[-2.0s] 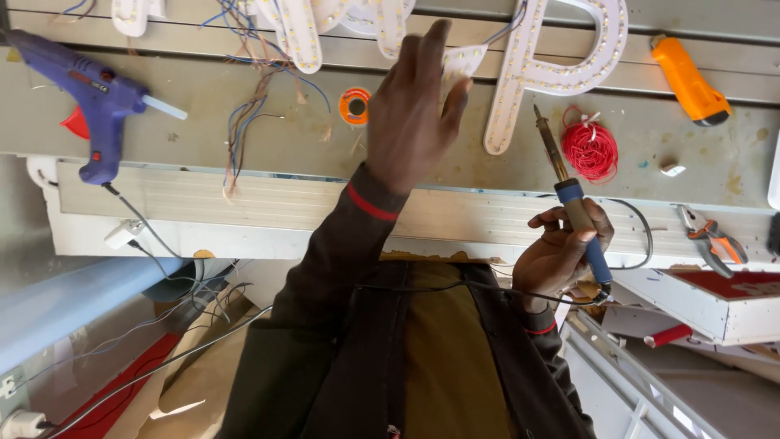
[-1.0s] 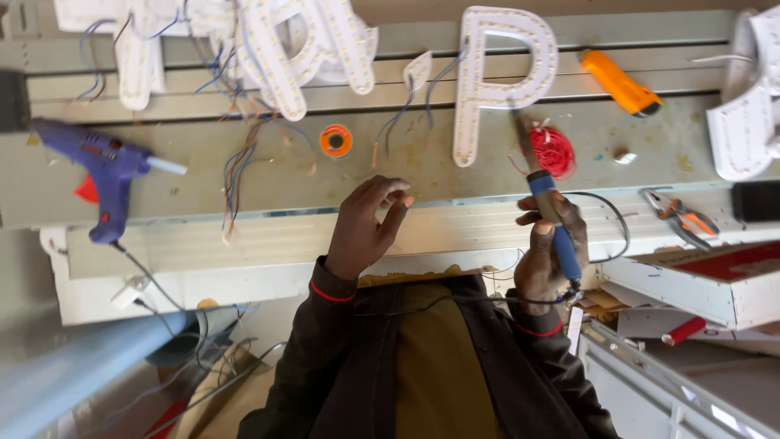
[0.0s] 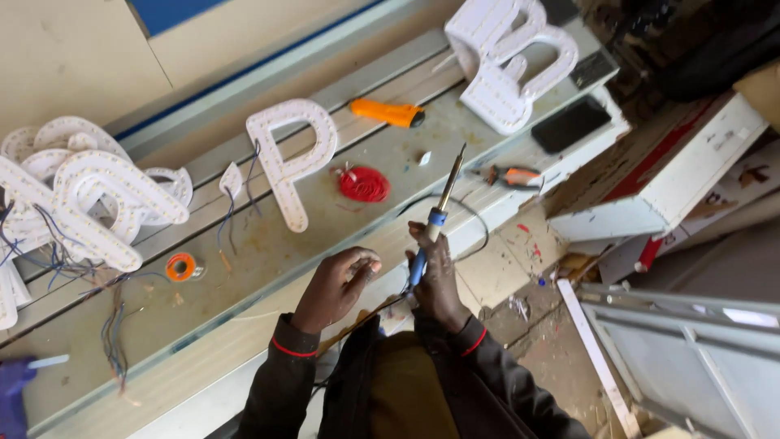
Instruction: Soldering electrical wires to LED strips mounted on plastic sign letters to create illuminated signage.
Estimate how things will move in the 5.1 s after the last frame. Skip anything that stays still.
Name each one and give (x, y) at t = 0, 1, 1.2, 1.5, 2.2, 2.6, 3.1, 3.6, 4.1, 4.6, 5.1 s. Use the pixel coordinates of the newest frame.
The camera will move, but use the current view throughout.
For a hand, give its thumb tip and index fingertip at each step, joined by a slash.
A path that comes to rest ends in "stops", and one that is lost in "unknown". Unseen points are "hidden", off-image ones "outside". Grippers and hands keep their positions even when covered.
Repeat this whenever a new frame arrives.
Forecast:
blue-handled soldering iron: (436, 219) (385, 147) (375, 144) (353, 143) (344, 130) (347, 128) (339, 138) (319, 153) (260, 173) (274, 186) (270, 200)
white LED letter L: (491, 88) (493, 85) (497, 74) (544, 25) (376, 156) (385, 164) stops
white LED letter m: (524, 49) (524, 49) (524, 49) (524, 49) (524, 49) (512, 37) (435, 70) (376, 127) stops
white LED letter a: hidden hidden hidden (498, 52) (498, 52) (498, 52) (498, 52) (471, 56) (352, 96) (349, 109) (346, 113)
left hand: (374, 263)/(381, 261) (383, 188)/(380, 187) (383, 180)/(377, 190) (367, 177)/(359, 183) (358, 162)/(344, 159) (359, 161)/(346, 157) (355, 172)/(341, 163) (333, 185)/(323, 198) (280, 198)/(278, 206) (288, 211)/(277, 209) (285, 228)/(282, 224)
right hand: (410, 251)/(413, 231) (471, 131)/(487, 87) (480, 120)/(478, 98) (524, 101)/(530, 79) (436, 140)/(445, 119) (516, 94)/(515, 90) (498, 107)/(489, 109) (463, 97)/(474, 70) (375, 153)/(369, 128) (369, 187)/(389, 125) (371, 168)/(375, 137)

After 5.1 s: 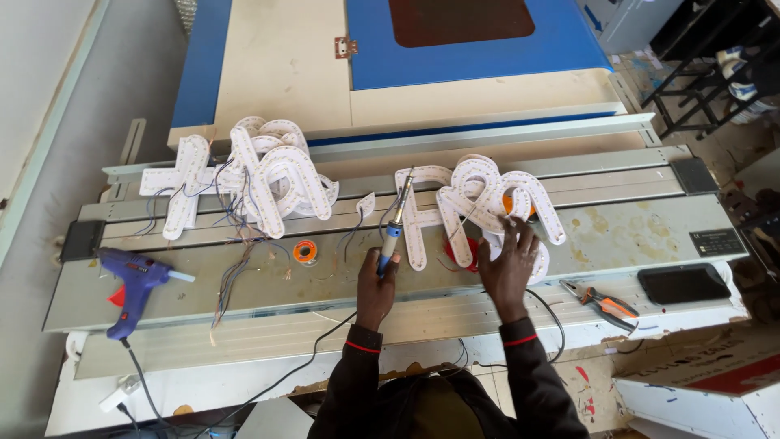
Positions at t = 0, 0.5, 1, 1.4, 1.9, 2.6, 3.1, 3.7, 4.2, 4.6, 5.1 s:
blue-handled soldering iron: (394, 230) (334, 233) (263, 243) (253, 258) (289, 264) (342, 244) (340, 250) (337, 254) (338, 251) (368, 235) (357, 256)
white LED letter P: (422, 209) (416, 203) (275, 161) (259, 174) (271, 181) stops
white LED letter a: (480, 191) (482, 191) (482, 191) hidden hidden (484, 191) (481, 190) (400, 254) (388, 256) (381, 259) (381, 259)
left hand: (395, 257)/(392, 254) (341, 260)/(342, 263) (275, 268)/(279, 272) (266, 283)/(265, 290) (295, 300)/(289, 277) (345, 274)/(342, 277) (338, 281)/(338, 281) (336, 283)/(337, 284) (346, 286)/(342, 282) (346, 330)/(349, 299) (237, 279)/(233, 269)
right hand: (485, 240)/(500, 218) (408, 244)/(415, 224) (301, 214)/(300, 206) (301, 242)/(300, 246) (409, 228)/(413, 226) (441, 248)/(465, 220) (488, 219)/(491, 196) (396, 271)/(394, 250) (364, 295)/(340, 285) (361, 277)/(360, 263) (350, 293)/(353, 284)

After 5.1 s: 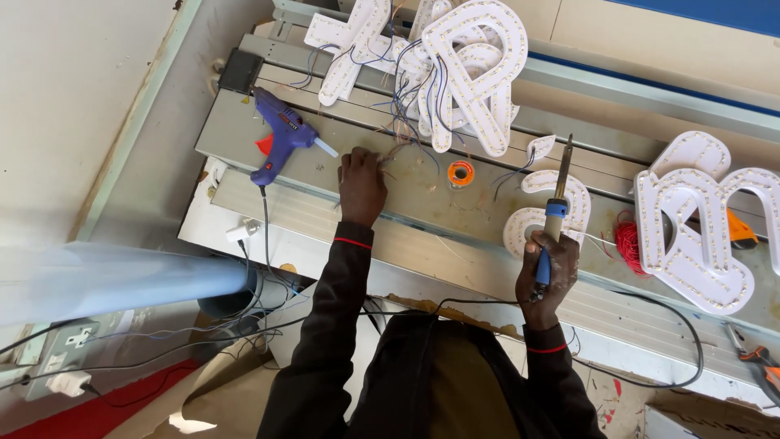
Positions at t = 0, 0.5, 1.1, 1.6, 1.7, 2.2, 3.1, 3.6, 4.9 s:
blue-handled soldering iron: (556, 209) (552, 202) (573, 236) (514, 225) (510, 226) (529, 234) (565, 236) (589, 232) (641, 220)
bundle of blue and brown wires: (375, 167) (398, 209) (454, 234) (448, 234) (448, 234) (448, 234) (448, 234) (448, 234) hidden
short dark wire: hidden hidden hidden (309, 247) (313, 246) (332, 256) (459, 242) (459, 242) hidden
short silvery solder wire: hidden hidden hidden (449, 249) (449, 249) (449, 249) (423, 191) (494, 215) hidden
left hand: (380, 171)/(380, 159) (390, 209)/(397, 205) (457, 234)/(472, 224) (341, 267)/(343, 251) (345, 264)/(348, 253) (334, 274)/(334, 270) (421, 193)/(430, 188) (484, 211)/(489, 214) (543, 161)/(549, 162)
right hand: (530, 244)/(533, 236) (532, 236)/(534, 228) (551, 266)/(555, 261) (495, 261)/(497, 250) (491, 264)/(493, 253) (513, 271)/(511, 260) (542, 270)/(541, 262) (556, 263)/(557, 251) (653, 269)/(651, 241)

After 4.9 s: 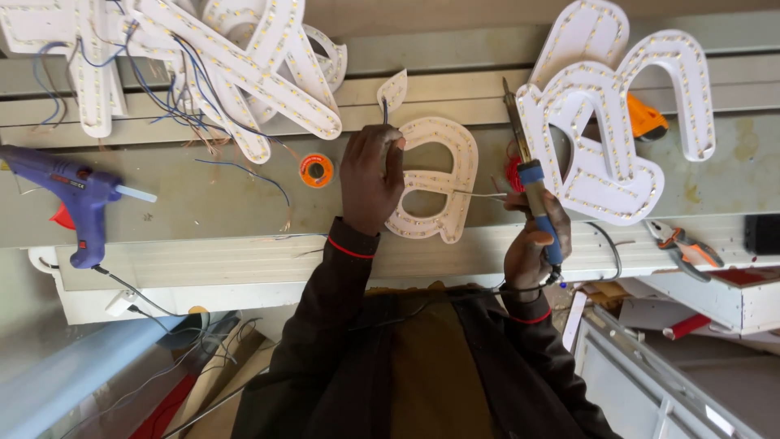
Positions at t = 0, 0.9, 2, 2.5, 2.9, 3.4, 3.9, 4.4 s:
blue-handled soldering iron: (530, 173) (483, 194) (482, 188) (485, 185) (490, 184) (492, 182) stops
left hand: (396, 140)/(401, 141) (392, 133)/(399, 135) (412, 133)/(424, 129) (412, 131)/(423, 128) (415, 131)/(425, 127) (414, 132)/(424, 130) (410, 137)/(426, 127) (411, 140)/(429, 126)
right hand: (546, 240)/(546, 193) (493, 247)/(497, 208) (505, 221)/(504, 196) (510, 216)/(506, 191) (516, 214)/(513, 191) stops

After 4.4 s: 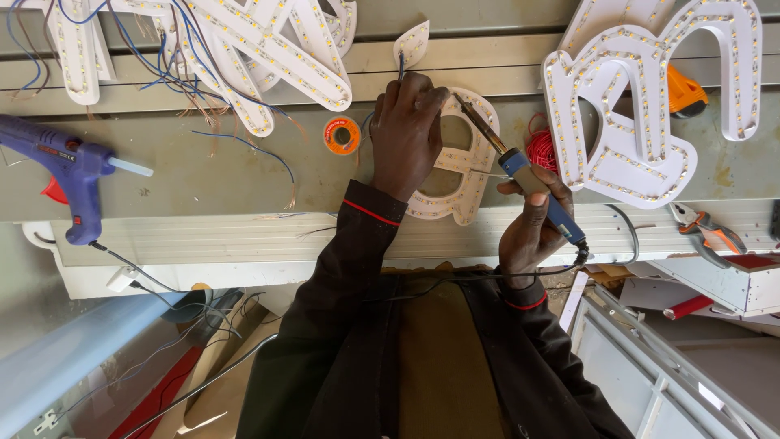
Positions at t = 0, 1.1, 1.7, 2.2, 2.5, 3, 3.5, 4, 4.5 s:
blue-handled soldering iron: (513, 161) (518, 157) (518, 155) (519, 156) (518, 156) (519, 156) (516, 162) (497, 191) (484, 217)
left hand: (422, 114)/(442, 99) (417, 107)/(441, 95) (420, 104)/(441, 93) (418, 105)/(442, 96) (416, 111)/(442, 98) (418, 107)/(441, 101) (397, 125)/(427, 117) (347, 219)/(356, 225) (363, 247)/(370, 251)
right hand: (542, 196)/(537, 173) (552, 191)/(542, 168) (554, 187)/(543, 166) (555, 188)/(543, 166) (553, 187)/(543, 165) (556, 189)/(545, 166) (539, 201)/(541, 172) (521, 236)/(520, 203) (503, 264)/(507, 232)

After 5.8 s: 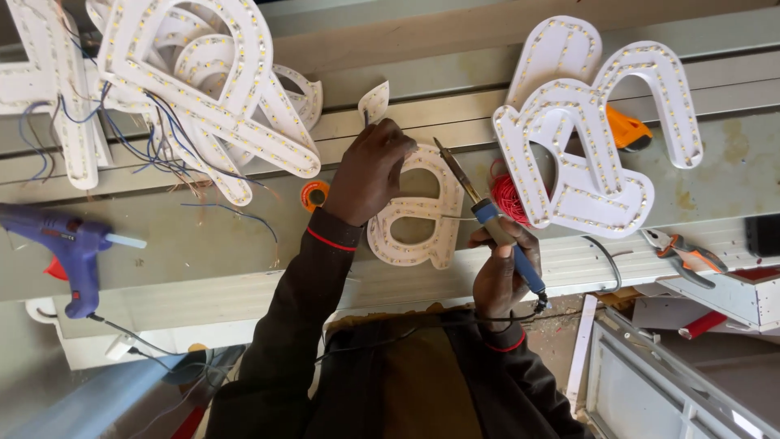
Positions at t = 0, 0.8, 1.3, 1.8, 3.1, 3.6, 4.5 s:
blue-handled soldering iron: (485, 212) (469, 218) (470, 217) (467, 217) (475, 218) (484, 219) (492, 227)
right hand: (510, 248)/(504, 223) (491, 254)/(486, 233) (490, 253)/(485, 233) (486, 254)/(482, 234) (491, 258)/(495, 234) (501, 260)/(503, 234) (511, 271)/(511, 242)

